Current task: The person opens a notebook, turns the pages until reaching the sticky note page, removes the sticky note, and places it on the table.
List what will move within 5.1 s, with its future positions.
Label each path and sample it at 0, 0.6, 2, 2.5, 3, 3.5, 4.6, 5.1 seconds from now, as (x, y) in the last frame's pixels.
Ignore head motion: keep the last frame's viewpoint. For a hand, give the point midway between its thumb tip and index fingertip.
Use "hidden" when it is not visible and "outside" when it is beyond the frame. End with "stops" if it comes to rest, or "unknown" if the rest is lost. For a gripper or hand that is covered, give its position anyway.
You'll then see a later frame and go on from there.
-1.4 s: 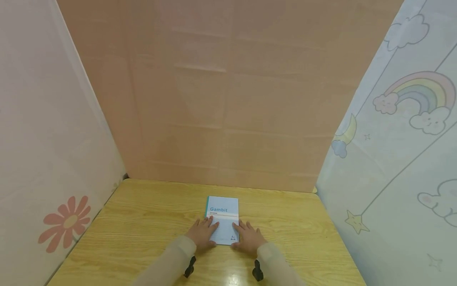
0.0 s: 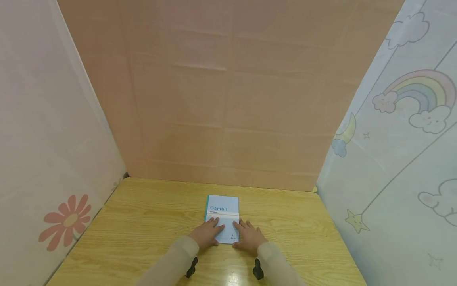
light blue notebook: (222, 218) (222, 217) (222, 218) (214, 217) (207, 217) (204, 216) (211, 214) (213, 215)
left hand: (225, 240) (224, 238) (215, 224) (190, 214) (182, 226) (187, 230) (215, 223) (225, 239)

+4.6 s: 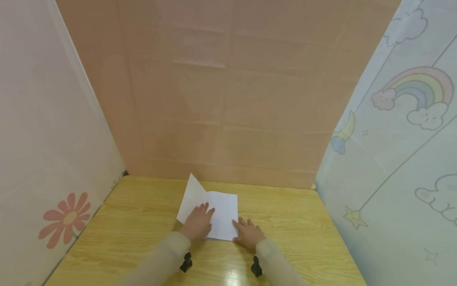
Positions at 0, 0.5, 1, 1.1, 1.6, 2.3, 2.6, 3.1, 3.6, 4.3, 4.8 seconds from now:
left hand: (214, 220) (225, 236) (224, 238) (224, 238) (224, 239) (227, 228) (231, 229) (229, 224) (213, 213) (185, 217) (181, 227)

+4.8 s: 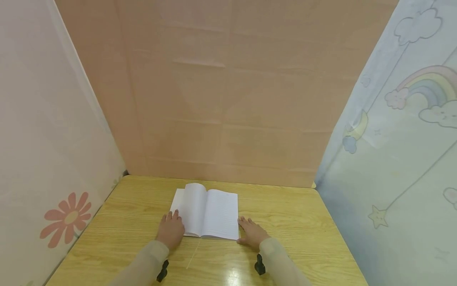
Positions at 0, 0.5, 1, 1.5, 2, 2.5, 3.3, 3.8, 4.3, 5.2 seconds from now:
left hand: (182, 226) (184, 224) (189, 223) (185, 227) (202, 217) (226, 232) (225, 235) (228, 232) (230, 234) (213, 212)

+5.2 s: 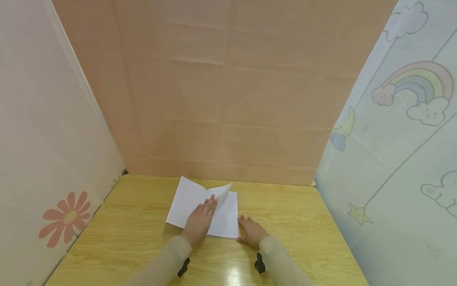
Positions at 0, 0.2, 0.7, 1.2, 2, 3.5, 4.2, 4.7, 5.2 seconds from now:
left hand: (214, 211) (204, 209) (186, 216) (185, 225) (187, 227) (227, 234) (226, 236) (230, 224) (226, 226)

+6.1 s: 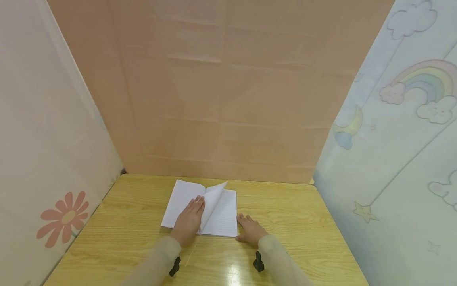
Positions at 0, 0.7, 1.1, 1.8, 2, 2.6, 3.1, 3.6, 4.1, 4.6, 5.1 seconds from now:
left hand: (204, 212) (181, 221) (174, 232) (193, 214) (197, 215) (192, 220) (209, 217) (225, 233) stops

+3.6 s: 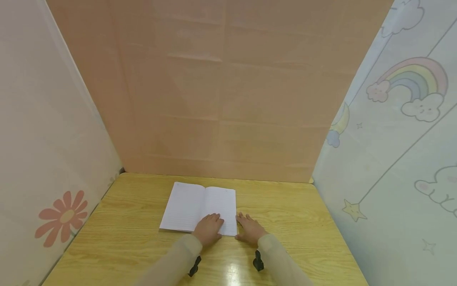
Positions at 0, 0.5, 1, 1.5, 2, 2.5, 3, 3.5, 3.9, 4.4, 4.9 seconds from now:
left hand: (225, 232) (225, 233) (223, 234) (222, 234) (225, 233) (230, 234) (230, 234) (233, 227) (227, 225) (209, 209) (185, 216)

